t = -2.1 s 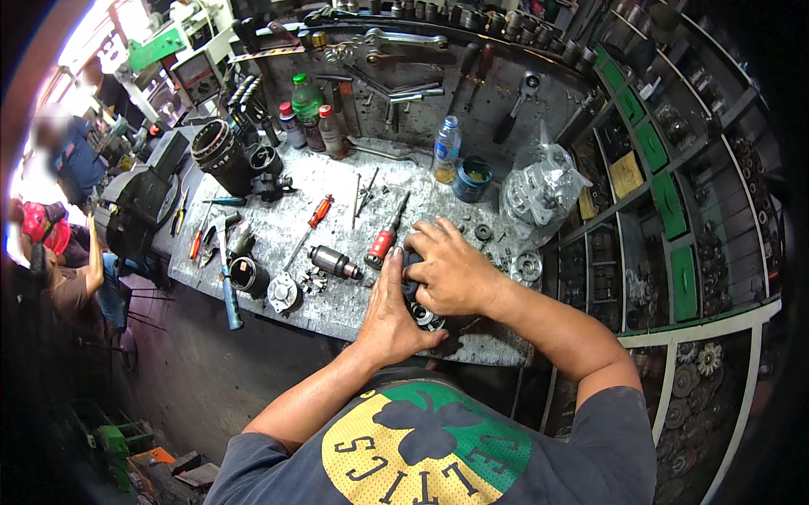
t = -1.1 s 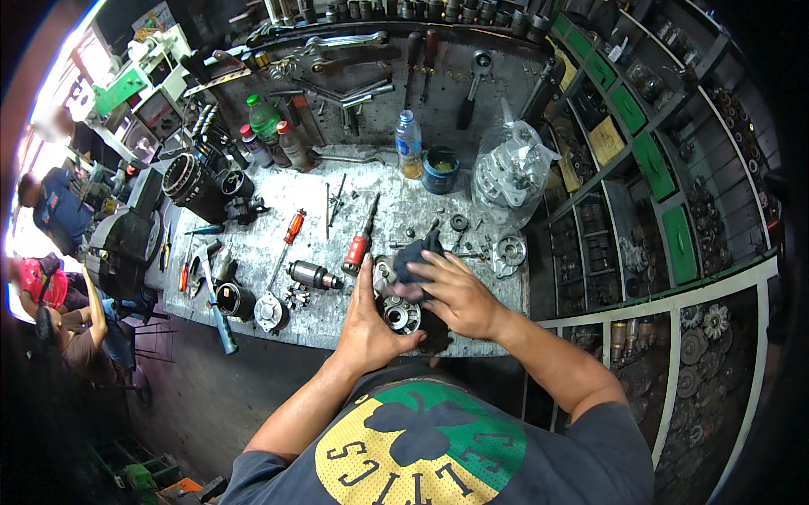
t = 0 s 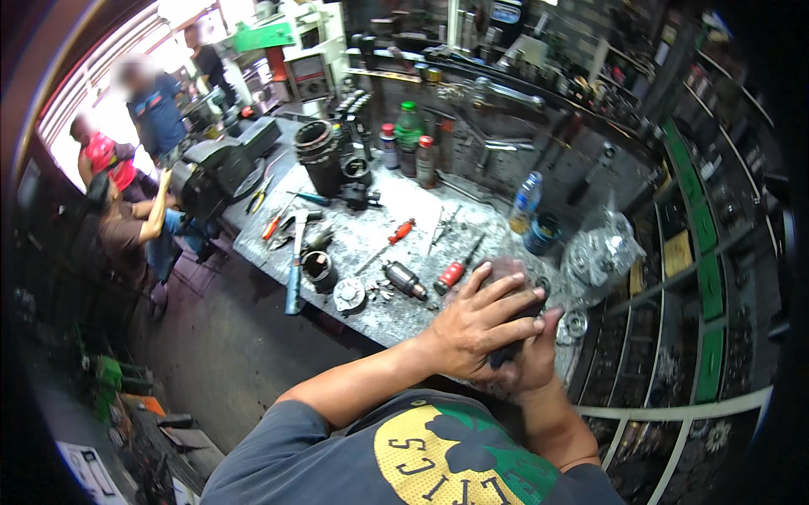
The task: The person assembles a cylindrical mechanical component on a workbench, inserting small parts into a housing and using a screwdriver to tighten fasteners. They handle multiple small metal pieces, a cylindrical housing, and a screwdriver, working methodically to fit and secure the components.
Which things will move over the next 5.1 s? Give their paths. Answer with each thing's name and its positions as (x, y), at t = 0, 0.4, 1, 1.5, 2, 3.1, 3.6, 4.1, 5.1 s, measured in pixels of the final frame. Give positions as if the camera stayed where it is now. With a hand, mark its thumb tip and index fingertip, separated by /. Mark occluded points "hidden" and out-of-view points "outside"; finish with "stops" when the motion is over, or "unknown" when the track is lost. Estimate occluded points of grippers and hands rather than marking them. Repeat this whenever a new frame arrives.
dirty cloth rag: (512, 300) (394, 210) (357, 235) stops
round metal starter housing: (460, 332) (448, 335) (448, 335) (491, 339) (492, 337) (488, 336) (496, 333) (485, 328) (475, 330)
left hand: (505, 367)/(523, 320) (418, 203)/(404, 202) (423, 269)/(416, 213) (493, 357)/(489, 289) (482, 353)/(500, 294) (489, 357)/(508, 298) (483, 356)/(498, 296) (474, 355)/(483, 272) (343, 310)/(328, 281)
right hand: (563, 307)/(495, 286) (517, 365)/(446, 285) (584, 308)/(579, 271) (559, 334)/(566, 294) (517, 330)/(514, 330) (528, 332)/(519, 334) (518, 333)/(510, 334) (509, 333)/(504, 339) (525, 382)/(530, 368)

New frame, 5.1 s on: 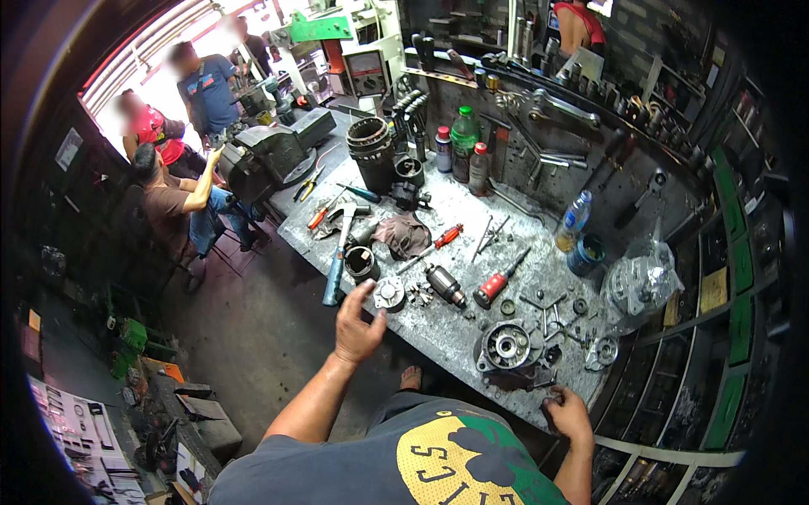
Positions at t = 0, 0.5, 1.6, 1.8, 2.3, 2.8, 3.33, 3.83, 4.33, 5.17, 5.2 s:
cylindrical metal solenoid with red wire: (365, 235) (372, 233) (534, 334) (560, 355) (594, 398) (610, 402) (577, 468) (628, 420) (609, 359) (599, 350) (596, 350)
blue grease jar: (585, 255) (585, 255) (585, 255) (585, 255) (585, 255) (585, 255) (586, 255) (614, 262) (587, 279) stops
dark Y-shaped socket wrench: (546, 389) (560, 386) hidden hidden hidden (567, 388) (567, 388) (567, 388) hidden hidden hidden
left hand: (380, 308)/(369, 278) (368, 244)/(363, 226) (508, 329)/(542, 335) (544, 363)/(568, 371) (581, 403)/(599, 415) (587, 284)/(612, 252) (583, 272)/(583, 229) (592, 290)/(617, 242) (568, 305)/(607, 290) (571, 304)/(609, 296) (571, 304)/(609, 298)
right hand: (547, 403)/(555, 390) (564, 403)/(576, 390) (561, 342)/(530, 323) (603, 362)/(584, 335) (630, 390)/(603, 367) (629, 417)/(627, 391) (586, 484)/(596, 466) (628, 445)/(654, 413) (588, 381)/(632, 365) (585, 364)/(626, 346) (583, 363)/(623, 346)

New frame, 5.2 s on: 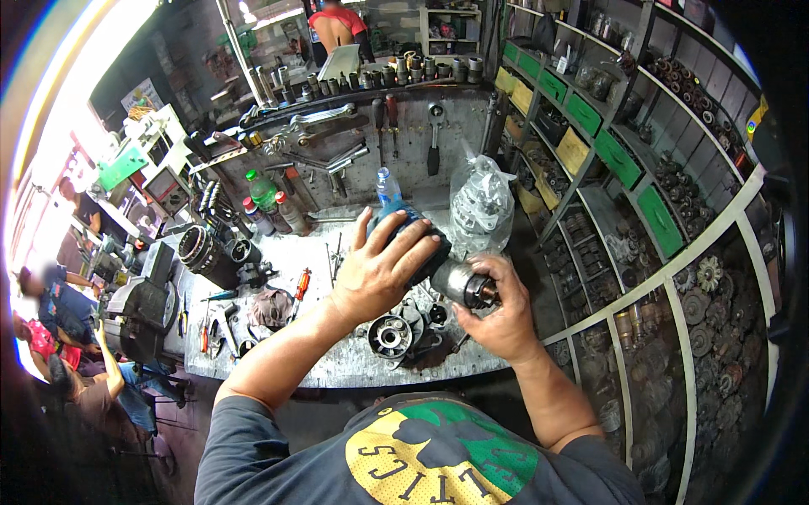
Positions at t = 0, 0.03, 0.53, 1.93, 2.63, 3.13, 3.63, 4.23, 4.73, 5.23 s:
cylindrical metal solenoid with red wire: (464, 284) (462, 285) (461, 280) (476, 304) (449, 309) (457, 308) (446, 305) (428, 318) (427, 321) (438, 319)
blue grease jar: (412, 242) (412, 242) (408, 244) (395, 239) stops
round metal starter housing: (393, 336) (393, 336) (393, 336) (393, 336) (400, 337) (402, 337) (422, 329) (383, 334) stops
left hand: (411, 268)/(432, 240) (411, 269)/(434, 241) (407, 270)/(429, 241) (385, 307)/(370, 279) (395, 330)/(390, 309) (395, 331)/(392, 310) (443, 336)/(427, 284) (440, 334)/(424, 297) (440, 337)/(426, 301) (448, 336)/(432, 299)
right hand: (460, 303)/(480, 264) (458, 303)/(477, 266) (451, 299)/(473, 262) (470, 322)/(480, 286) (442, 325)/(453, 291) (448, 327)/(456, 287) (442, 326)/(465, 260) (478, 331)/(472, 316) (478, 296)/(476, 289) (458, 270)/(456, 263)

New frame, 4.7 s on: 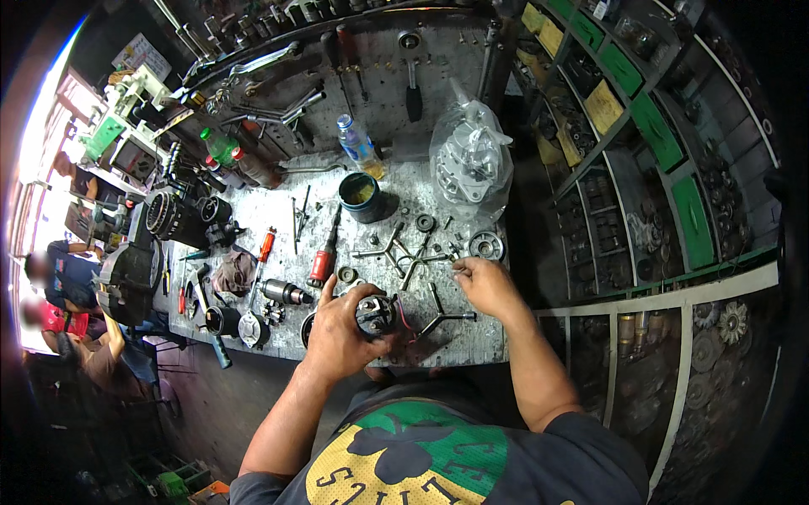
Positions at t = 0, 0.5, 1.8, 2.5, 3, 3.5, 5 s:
cylindrical metal solenoid with red wire: (374, 316) (387, 316) (376, 313) (370, 298) (396, 289) (399, 283) (403, 288)
left hand: (389, 336)/(376, 293) (397, 337)/(384, 290) (392, 334)/(379, 289) (389, 323)/(367, 276) (403, 319)/(385, 263) (410, 314)/(390, 261) (404, 319)/(393, 272)
right hand: (456, 276)/(456, 266) (436, 241)/(436, 231) (442, 265)/(438, 257) (397, 310)/(389, 305) (411, 293)/(394, 297) (419, 289)/(413, 300) (417, 294)/(407, 297)

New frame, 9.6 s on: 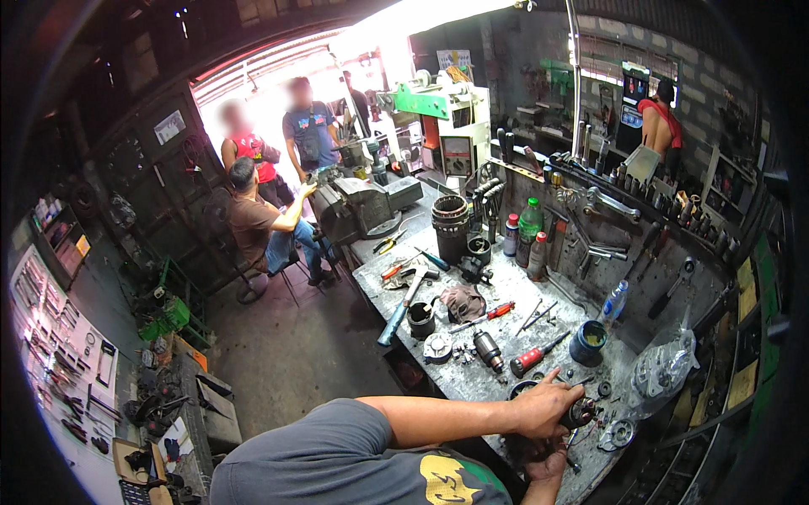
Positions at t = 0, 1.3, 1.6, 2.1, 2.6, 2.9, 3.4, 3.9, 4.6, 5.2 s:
left hand: (558, 433)/(579, 390) (556, 432)/(578, 391) (556, 433)/(579, 390) (557, 432)/(579, 390) (556, 433)/(580, 390) (556, 433)/(579, 391) (555, 433)/(579, 390) (556, 433)/(579, 389) (555, 433)/(579, 388) (555, 435)/(566, 400)
right hand: (561, 424)/(552, 432) (555, 428)/(552, 434) (554, 428)/(553, 431) (558, 424)/(551, 427) (556, 430)/(552, 429) (560, 425)/(553, 427) (559, 427)/(552, 425) (557, 429)/(547, 416) (561, 428)/(549, 417) (546, 440)/(537, 432)

